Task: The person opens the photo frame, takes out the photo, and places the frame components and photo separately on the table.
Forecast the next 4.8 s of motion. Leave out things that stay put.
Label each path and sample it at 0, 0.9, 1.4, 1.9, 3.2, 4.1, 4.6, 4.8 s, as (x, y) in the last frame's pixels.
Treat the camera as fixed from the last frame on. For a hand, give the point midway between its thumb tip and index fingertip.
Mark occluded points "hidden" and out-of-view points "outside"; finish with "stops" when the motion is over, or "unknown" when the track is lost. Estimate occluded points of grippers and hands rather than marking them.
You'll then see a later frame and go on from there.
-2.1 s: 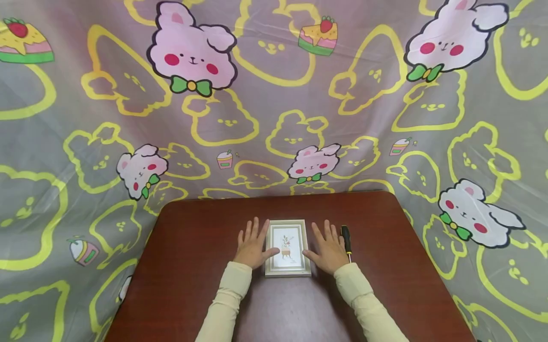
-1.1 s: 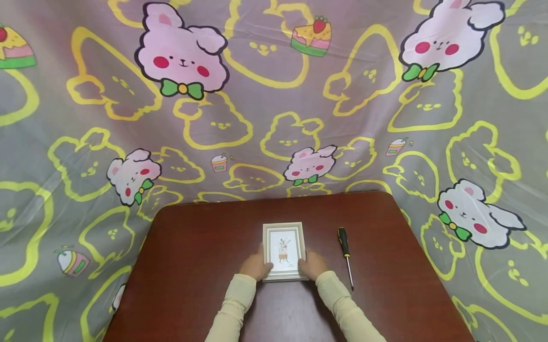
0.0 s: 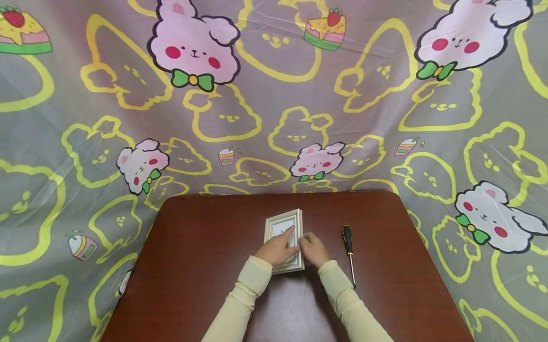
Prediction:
white photo frame: (283, 237) (279, 230) (279, 223) (281, 217) (292, 226) stops
left hand: (296, 237) (296, 239) (289, 230) (290, 226) (288, 223) (279, 223) (275, 225) (274, 225)
right hand: (300, 239) (295, 232) (291, 228) (293, 233) (297, 236) (306, 230) stops

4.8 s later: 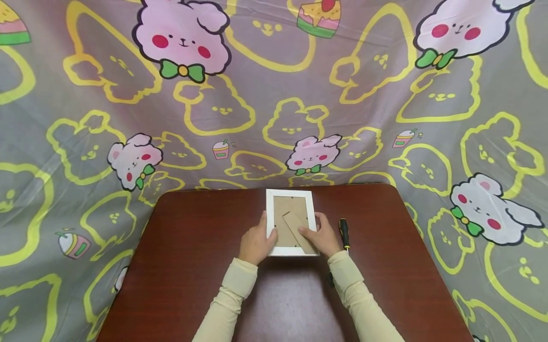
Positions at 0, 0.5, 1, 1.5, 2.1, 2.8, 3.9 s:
white photo frame: (290, 222) (289, 225) (289, 230) (288, 237) (285, 243) stops
left hand: (269, 221) (269, 222) (268, 229) (268, 235) (267, 244) (266, 243) (270, 251)
right hand: (305, 222) (305, 222) (304, 227) (303, 234) (300, 240) stops

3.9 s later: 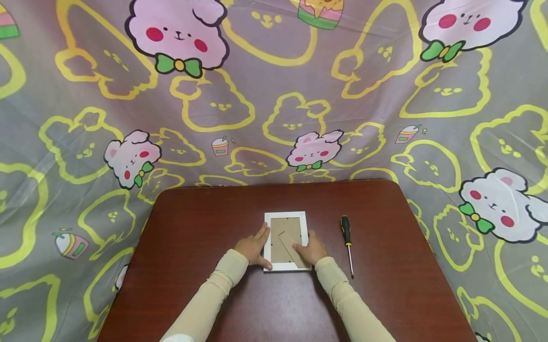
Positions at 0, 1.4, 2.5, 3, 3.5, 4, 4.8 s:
black and yellow screwdriver: (348, 244) (342, 245) (338, 215) (331, 212) (321, 223) (308, 240) (300, 244)
right hand: (301, 240) (338, 220) (351, 201) (346, 212) (330, 226) (315, 240) (308, 244)

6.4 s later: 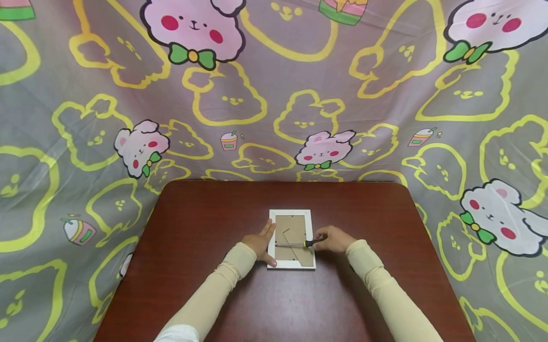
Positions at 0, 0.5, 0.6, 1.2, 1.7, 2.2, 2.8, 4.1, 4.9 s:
black and yellow screwdriver: (306, 244) (306, 245) (306, 244) (305, 241) (305, 239) (307, 240) (305, 237) (292, 230) (287, 231)
right hand: (314, 248) (312, 249) (310, 248) (309, 244) (310, 241) (311, 242) (310, 238) (299, 232) (280, 228)

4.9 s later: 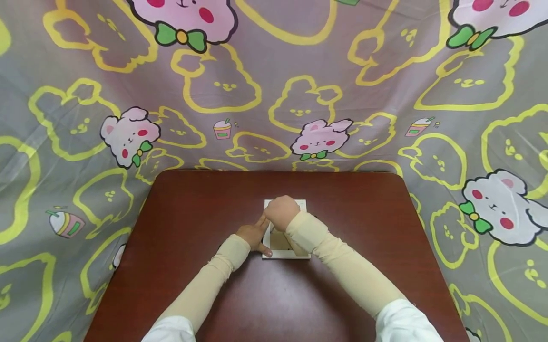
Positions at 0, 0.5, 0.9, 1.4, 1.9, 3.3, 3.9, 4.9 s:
black and yellow screwdriver: (283, 224) (280, 224) (300, 224) (299, 218) (296, 218) (290, 219) (291, 225) (296, 222)
right hand: (275, 221) (285, 222) (305, 219) (304, 195) (294, 193) (282, 193) (285, 205) (294, 197)

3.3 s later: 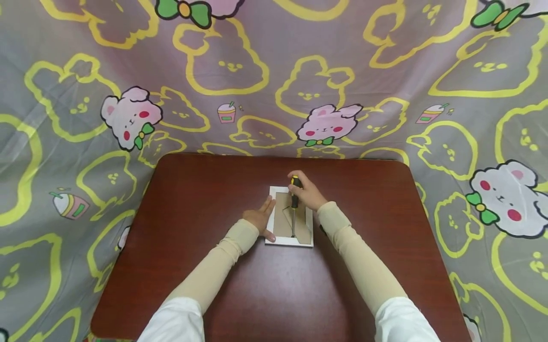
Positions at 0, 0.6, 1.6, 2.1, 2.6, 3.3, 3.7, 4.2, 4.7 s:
right hand: (288, 181) (290, 193) (299, 186) (302, 179) stops

